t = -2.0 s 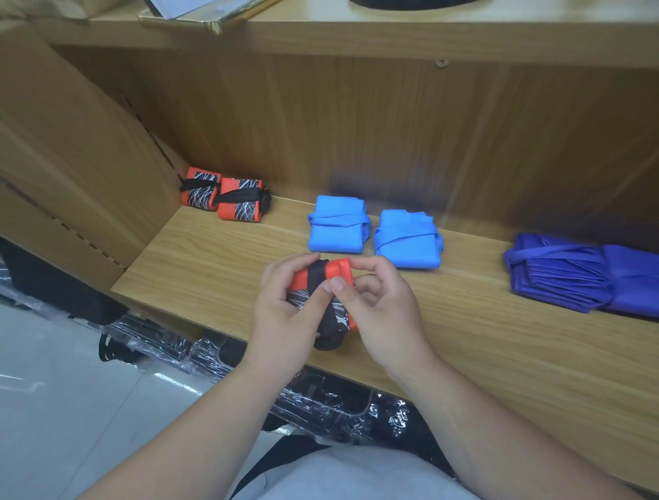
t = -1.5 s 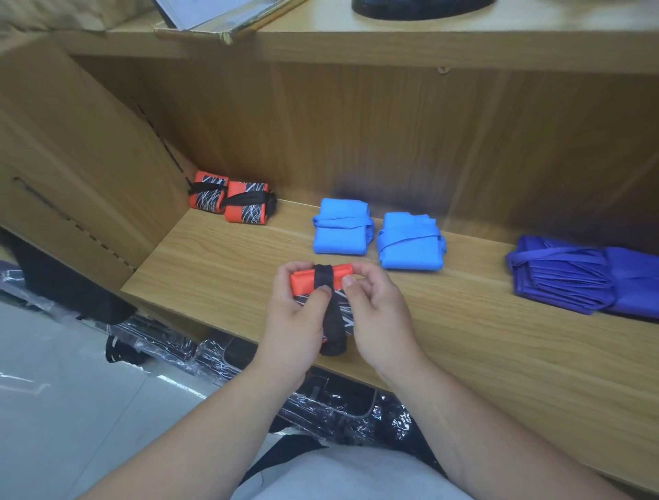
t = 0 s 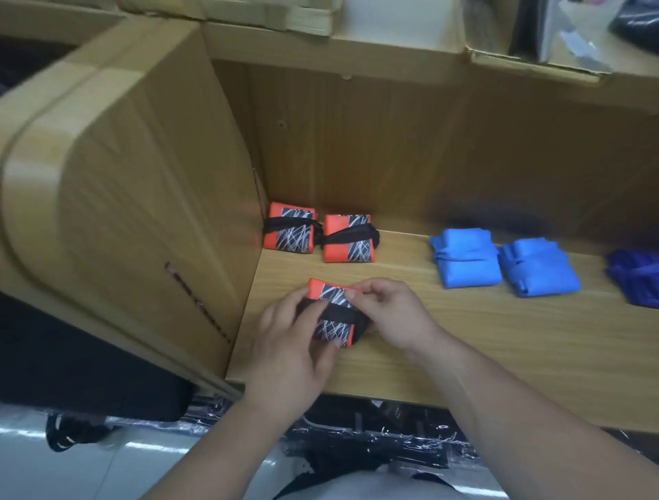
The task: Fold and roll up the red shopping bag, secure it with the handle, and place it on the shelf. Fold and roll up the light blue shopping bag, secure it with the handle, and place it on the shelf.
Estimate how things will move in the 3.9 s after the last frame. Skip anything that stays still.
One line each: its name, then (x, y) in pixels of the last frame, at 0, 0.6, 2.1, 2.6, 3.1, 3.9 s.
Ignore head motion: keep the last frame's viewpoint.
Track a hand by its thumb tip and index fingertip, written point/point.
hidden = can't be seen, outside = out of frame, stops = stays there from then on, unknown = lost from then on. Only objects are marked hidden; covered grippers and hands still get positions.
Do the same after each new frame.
red shopping bag with black handles: (333, 313) (286, 272) hidden hidden hidden hidden
left hand: (335, 338)/(323, 302) (293, 299)/(290, 277) outside/(654, 431) outside outside outside
right hand: (346, 292)/(347, 294) (351, 270)/(349, 247) outside outside outside outside

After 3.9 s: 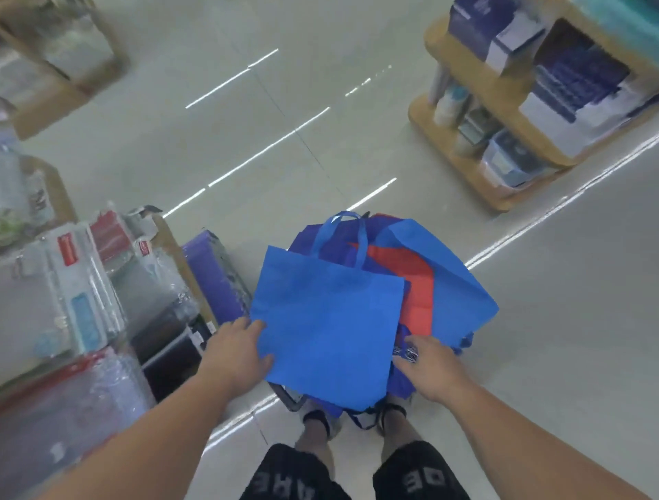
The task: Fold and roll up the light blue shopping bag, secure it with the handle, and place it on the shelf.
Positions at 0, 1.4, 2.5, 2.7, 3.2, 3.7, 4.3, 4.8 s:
left hand: (272, 352)/(263, 320) (237, 295)/(246, 281) unknown
right hand: (394, 357)/(402, 350) (408, 307)/(405, 315) unknown

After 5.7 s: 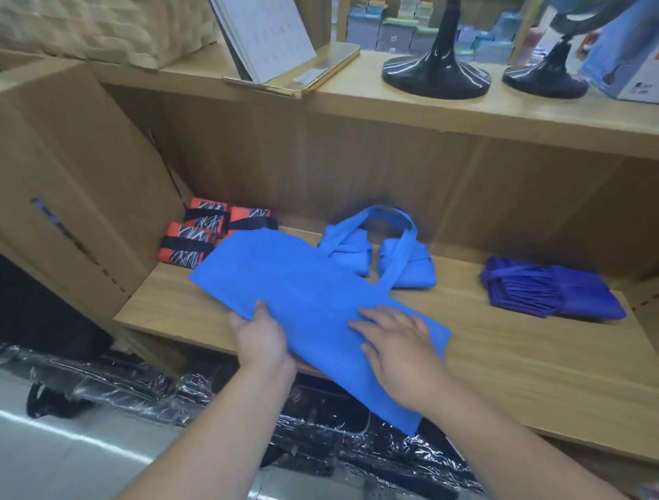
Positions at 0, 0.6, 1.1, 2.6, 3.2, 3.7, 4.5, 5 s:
light blue shopping bag: (319, 314) (347, 332) (354, 339) (368, 321) (363, 317) (357, 311) (353, 292) (382, 308)
left hand: (263, 301)/(258, 294) (271, 356)/(282, 322) (257, 373)/(266, 333) (287, 291)/(255, 290) (286, 282)/(260, 277) (276, 266)/(288, 262) (291, 231)/(299, 228) (419, 334)/(420, 307)
right hand: (364, 347)/(348, 326) (411, 355)/(397, 341) (445, 407)/(437, 363) (457, 320)/(446, 309) (365, 352)/(347, 322) (360, 350)/(341, 322) (443, 347)/(422, 310) (452, 313)/(436, 290)

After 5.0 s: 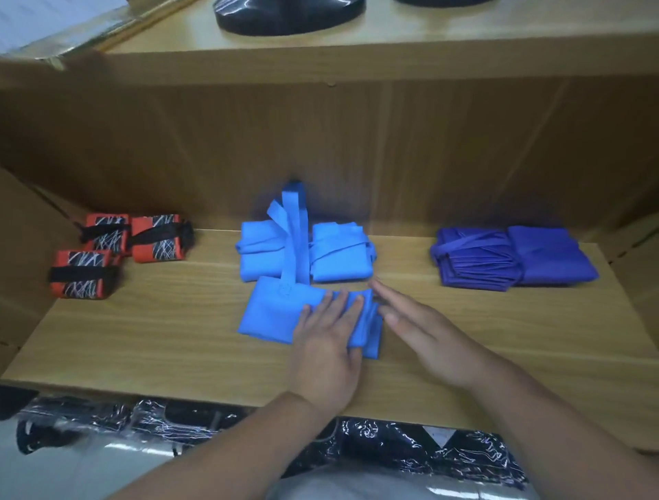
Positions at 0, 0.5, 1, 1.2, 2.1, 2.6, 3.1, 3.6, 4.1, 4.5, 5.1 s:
light blue shopping bag: (307, 315) (313, 317) (314, 324) (310, 337) (291, 351) (284, 356) (277, 352) (282, 350) (282, 345) (284, 342) (273, 339)
left hand: (353, 339)/(358, 303) (375, 355)/(364, 321) (335, 346)/(325, 306) (333, 363)/(332, 333) (308, 413)/(310, 367) (296, 401)/(300, 373) (267, 346)/(264, 349) (266, 323)/(268, 322) (265, 319)/(255, 302) (286, 346)/(252, 291) (259, 300)/(267, 309)
right hand: (382, 313)/(370, 282) (367, 332)/(361, 308) (357, 341)/(352, 310) (349, 360)/(348, 325) (330, 425)/(319, 357) (312, 397)/(326, 377) (284, 341)/(307, 332) (288, 327)/(291, 312) (285, 313)/(299, 310) (279, 319)/(296, 311) (276, 312)/(289, 315)

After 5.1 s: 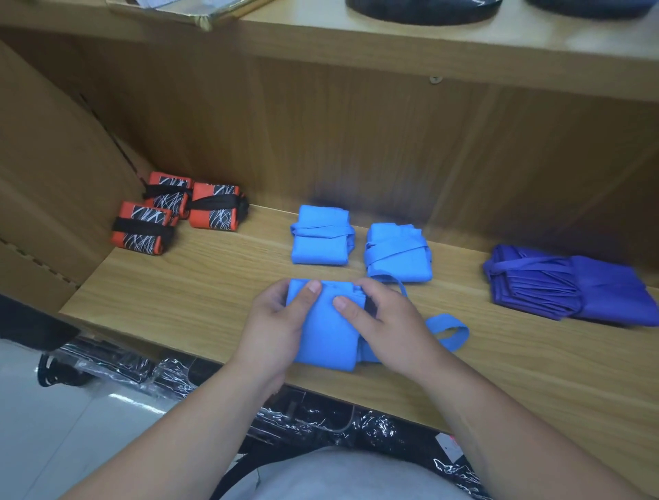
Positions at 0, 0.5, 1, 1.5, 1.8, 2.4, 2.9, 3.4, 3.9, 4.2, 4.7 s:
light blue shopping bag: (325, 324) (330, 320) (309, 323) (303, 259) (316, 271) (324, 332) (329, 331) (329, 333) (327, 330) (330, 329) (323, 332)
left hand: (317, 284)/(321, 294) (338, 296)/(330, 289) (317, 301)/(305, 295) (297, 232)/(297, 226) (316, 241)/(327, 230) (314, 315)/(312, 287) (354, 325)/(357, 321) (329, 316)/(341, 327) (333, 305)/(335, 328) (336, 296)/(333, 319) (327, 300)/(322, 324)
right hand: (334, 298)/(343, 304) (354, 305)/(354, 291) (403, 328)/(416, 328) (377, 373)/(409, 368) (402, 316)/(402, 334) (440, 281)/(361, 295) (380, 284)/(338, 314) (357, 315)/(372, 302) (374, 314)/(357, 307) (377, 305)/(357, 302) (358, 297)/(339, 306)

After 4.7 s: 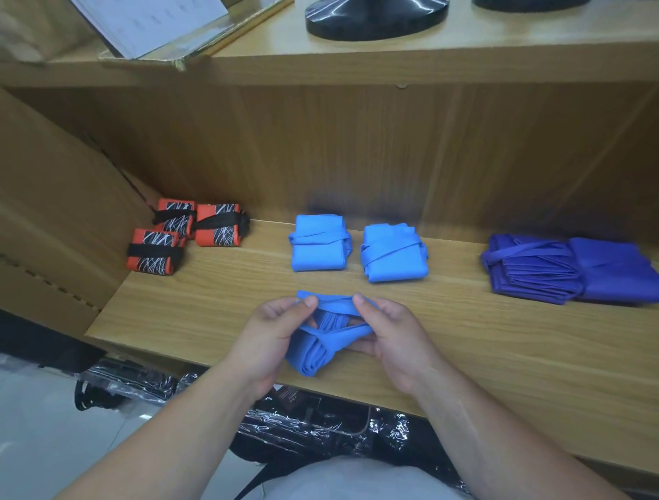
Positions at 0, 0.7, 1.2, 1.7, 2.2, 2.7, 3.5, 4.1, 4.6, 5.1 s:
light blue shopping bag: (321, 333) (308, 335) (298, 335) (321, 319) (321, 320) (319, 335) (311, 339) (322, 334) (323, 334) (332, 323)
left hand: (320, 302)/(317, 325) (301, 303)/(298, 311) (274, 291)/(274, 324) (307, 285)/(311, 302) (311, 279)/(302, 297) (300, 298)/(308, 313) (287, 296)/(292, 312) (312, 296)/(322, 305) (310, 295)/(319, 300) (324, 287)/(327, 296)
right hand: (354, 297)/(337, 307) (317, 293)/(319, 310) (311, 293)/(318, 320) (336, 275)/(350, 304) (340, 273)/(344, 291) (328, 283)/(326, 295) (299, 299)/(312, 299) (328, 278)/(331, 295) (326, 283)/(329, 293) (345, 278)/(346, 287)

